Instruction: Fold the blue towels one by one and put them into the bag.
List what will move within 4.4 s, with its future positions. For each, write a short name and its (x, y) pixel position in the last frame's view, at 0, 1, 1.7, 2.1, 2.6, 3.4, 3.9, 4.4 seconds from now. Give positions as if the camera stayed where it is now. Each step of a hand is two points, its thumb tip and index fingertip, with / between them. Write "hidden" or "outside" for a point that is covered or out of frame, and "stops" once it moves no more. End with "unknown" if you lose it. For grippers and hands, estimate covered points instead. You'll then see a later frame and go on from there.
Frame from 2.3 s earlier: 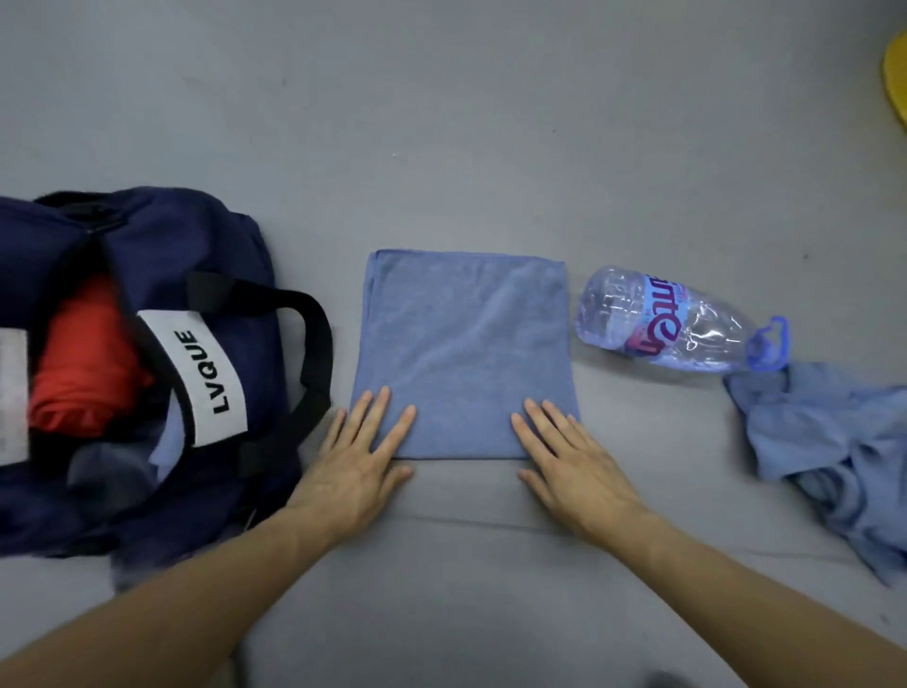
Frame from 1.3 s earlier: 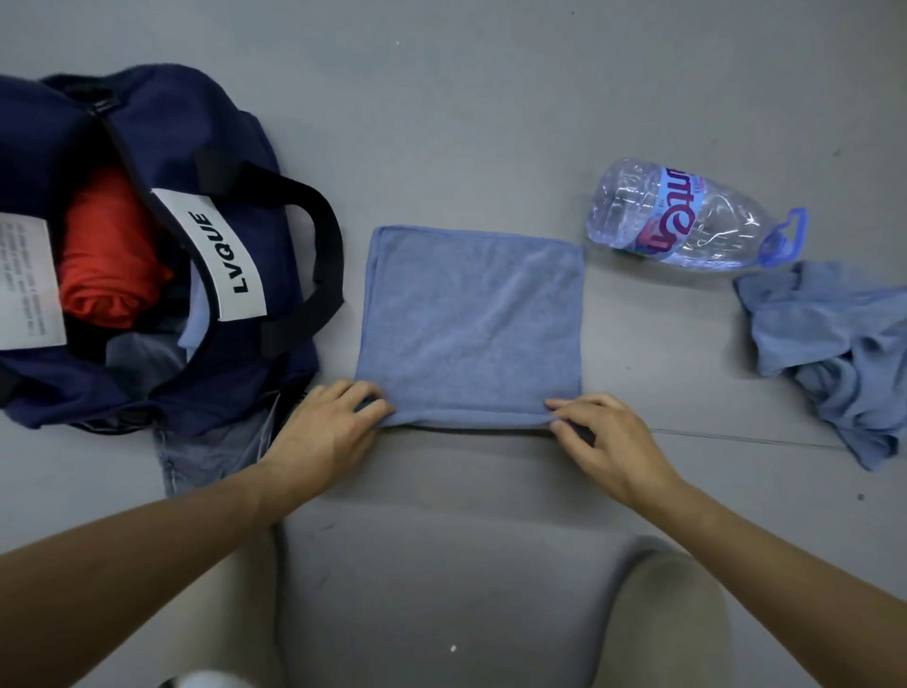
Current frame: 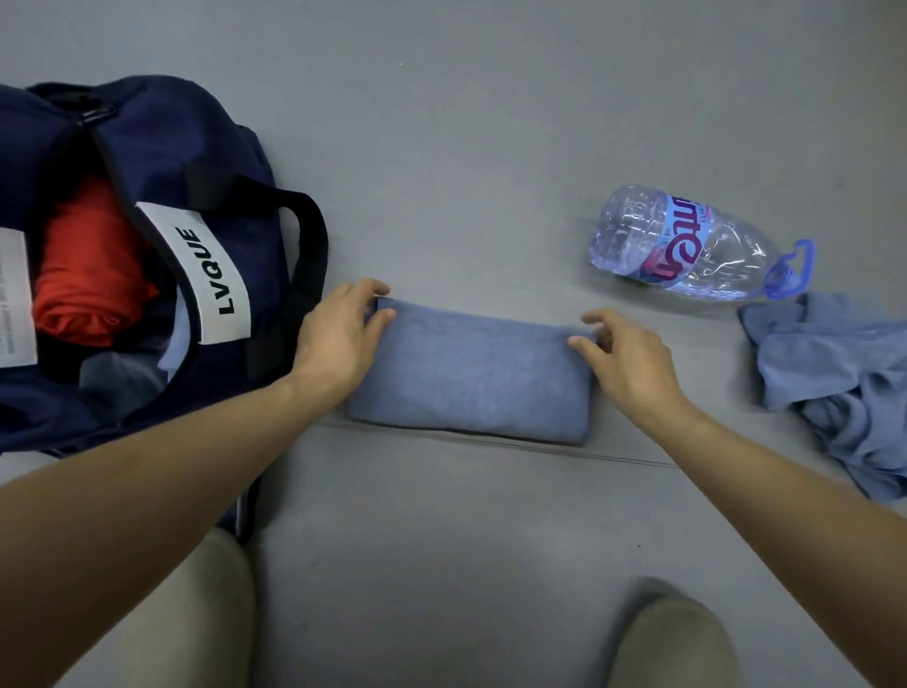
blue towel: (475, 373) (468, 371) (469, 358) (467, 350) (470, 340) (469, 339) (469, 337) (472, 370)
left hand: (383, 307)/(384, 293) (446, 399)/(471, 365) (440, 466)/(453, 437) (440, 471)/(451, 429) (440, 409)/(425, 417) (430, 421)/(445, 394) (419, 422)/(430, 382) (426, 393)/(426, 387)
right hand: (576, 341)/(581, 327) (504, 504)/(481, 461) (506, 469)/(503, 453) (495, 431)/(498, 426) (496, 411)/(495, 404) (494, 433)/(485, 375) (492, 424)/(483, 370) (490, 398)/(493, 380)

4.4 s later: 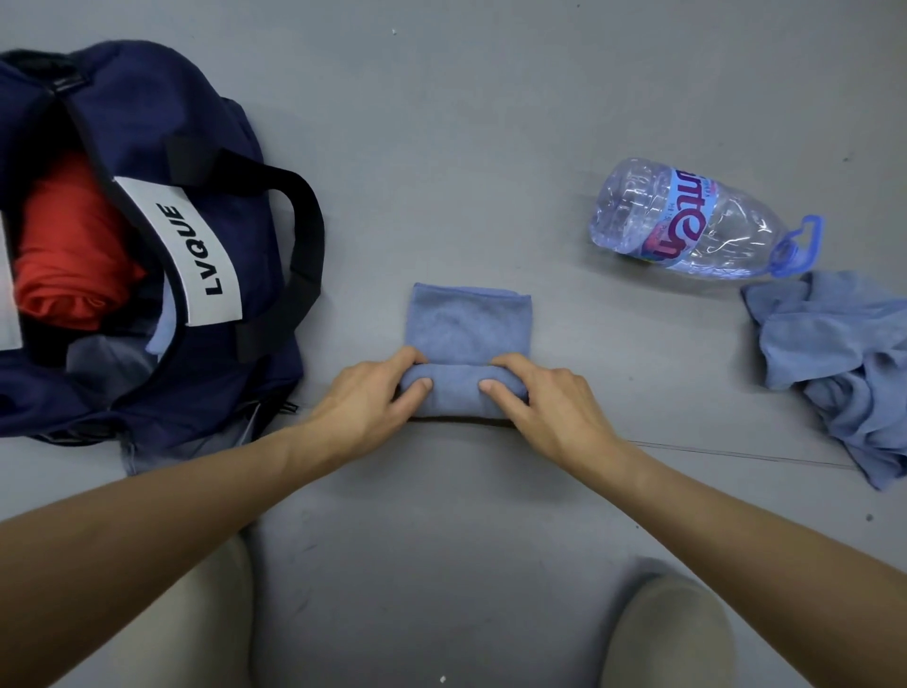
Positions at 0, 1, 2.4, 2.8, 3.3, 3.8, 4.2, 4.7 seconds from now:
blue towel: (469, 352) (466, 350) (334, 157) outside outside outside (113, 263) (119, 211)
left hand: (422, 376)/(422, 370) (422, 408)/(438, 358) (325, 83)/outside unknown
right hand: (488, 380)/(490, 362) (483, 420)/(483, 355) (352, 181)/(364, 32) outside outside (45, 312)/(32, 253) (134, 296)/(146, 209) (73, 295)/(87, 198)

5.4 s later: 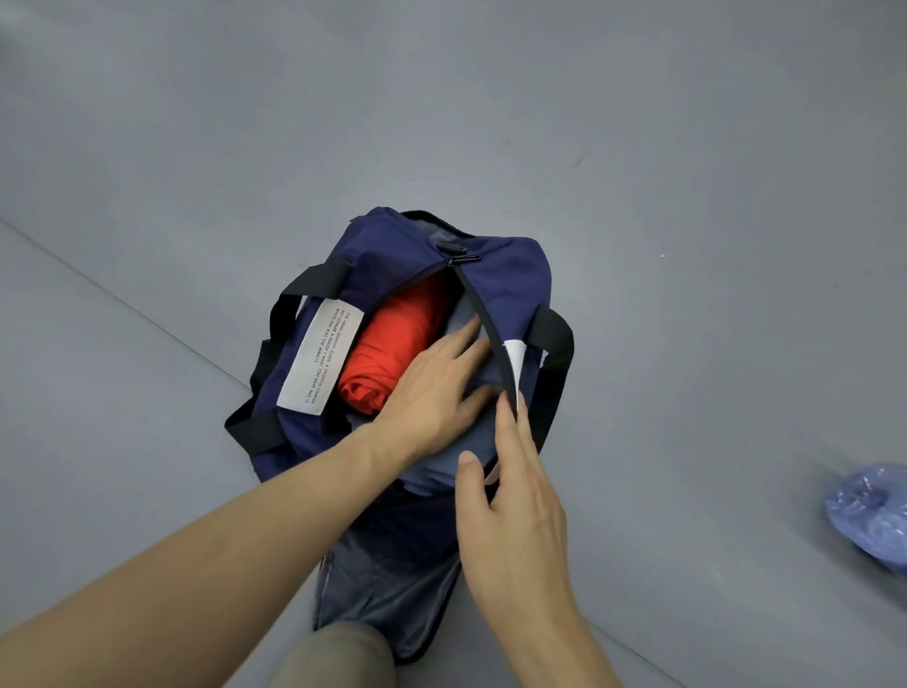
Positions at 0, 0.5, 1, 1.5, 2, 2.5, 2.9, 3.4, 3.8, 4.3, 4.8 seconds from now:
blue towel: (475, 355) (494, 359) hidden hidden hidden hidden hidden hidden hidden hidden hidden
left hand: (492, 384)/(504, 332) (453, 390)/(476, 338) outside outside outside unknown
right hand: (461, 455)/(503, 379) (588, 528)/(577, 446) outside outside outside unknown

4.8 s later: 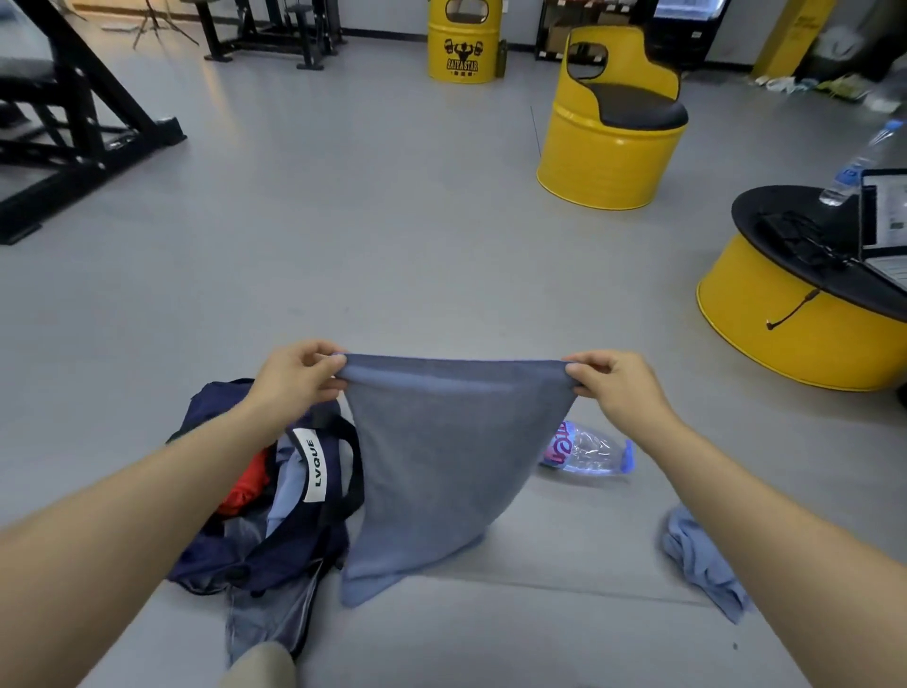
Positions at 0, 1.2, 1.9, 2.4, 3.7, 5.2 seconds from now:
blue towel: (439, 454) (449, 465) (448, 514) (452, 497) (450, 497) (449, 604)
left hand: (339, 358)/(346, 362) (359, 550)/(366, 552) (362, 644)/(361, 644) (442, 406)/(443, 382) (411, 383)/(413, 381) (363, 673)/(368, 658)
right hand: (570, 372)/(560, 368) (532, 562)/(525, 558) (509, 658)/(511, 662) (475, 393)/(473, 387) (503, 394)/(500, 389) outside

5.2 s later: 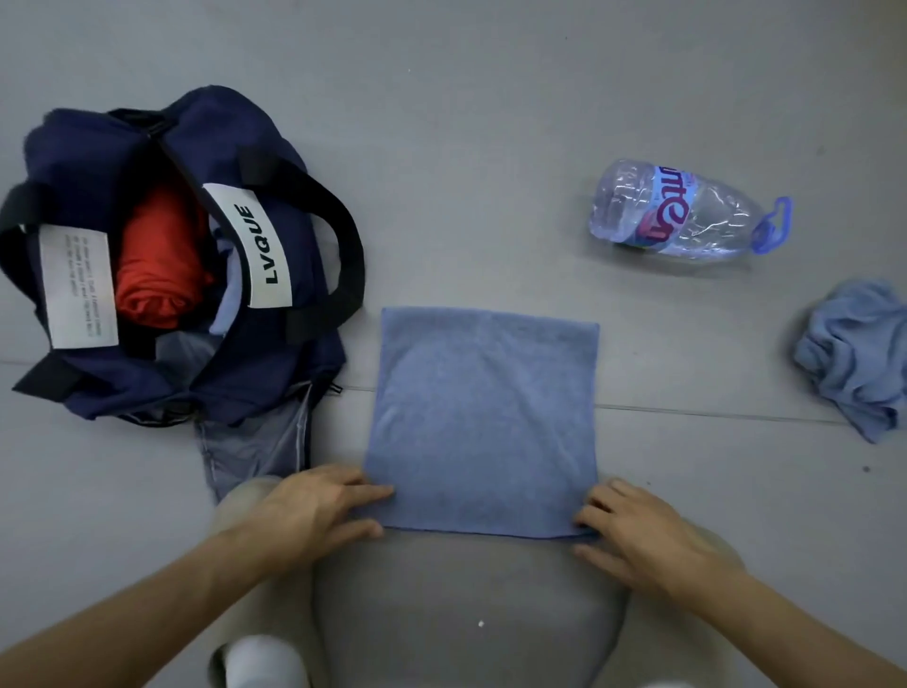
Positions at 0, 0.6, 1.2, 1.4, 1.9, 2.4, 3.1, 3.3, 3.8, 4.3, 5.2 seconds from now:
blue towel: (485, 423) (478, 429) (478, 418) (479, 420) (480, 405) (485, 392) (484, 412) (474, 400) (474, 396) (480, 368) (478, 367)
left hand: (381, 519)/(387, 494) (440, 337)/(465, 294) (399, 328)/(422, 300) (402, 314)/(408, 290) (393, 295)/(398, 289) (382, 382)/(384, 379) (449, 414)/(434, 372) (460, 378)/(453, 328) (433, 483)/(463, 460) (436, 495)/(446, 448) (456, 396)/(442, 383)
right hand: (579, 546)/(586, 534) (541, 352)/(520, 325) (566, 347)/(541, 325) (578, 343)/(545, 324) (587, 311)/(577, 309) (612, 404)/(607, 398) (551, 425)/(533, 384) (546, 462)/(536, 409) (517, 536)/(494, 475) (498, 445)/(503, 445) (518, 413)/(497, 381)

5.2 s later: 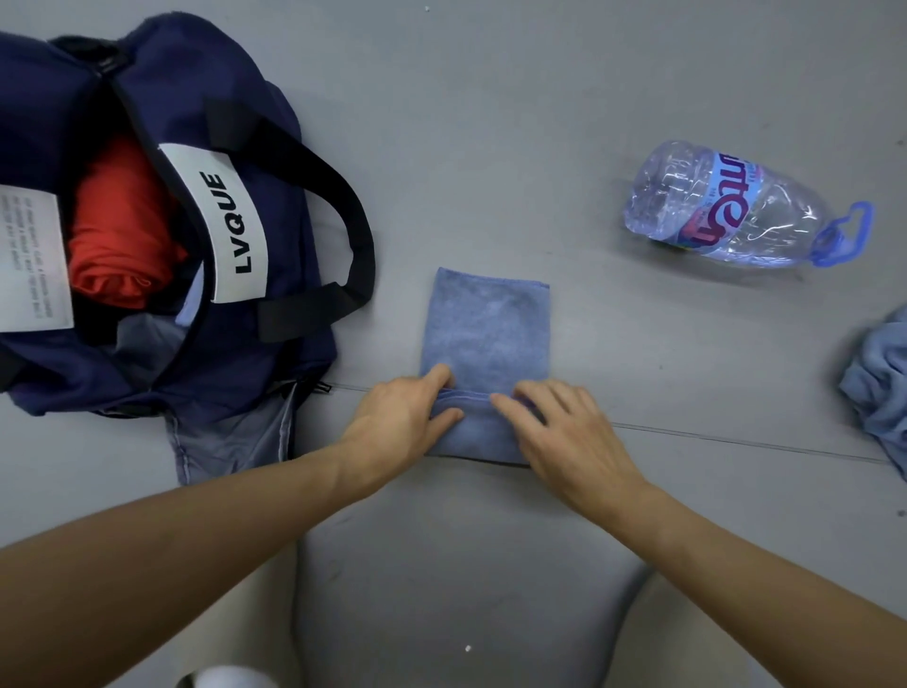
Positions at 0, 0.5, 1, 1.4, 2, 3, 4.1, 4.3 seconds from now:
blue towel: (485, 366) (487, 363) (485, 348) (479, 350) (481, 346) (463, 389) (154, 245) (174, 241)
left hand: (459, 406)/(445, 389) (439, 464)/(461, 406) (438, 381)/(437, 383) (442, 379)/(442, 338) (440, 385)/(459, 352) (446, 396)/(441, 335) (155, 272)/(141, 199) (175, 272)/(166, 209)
right hand: (527, 429)/(506, 392) (525, 459)/(507, 403) (524, 397)/(521, 371) (524, 385)/(511, 340) (532, 397)/(512, 357) (478, 443)/(486, 365) (175, 272)/(176, 181) (174, 259)/(159, 156)

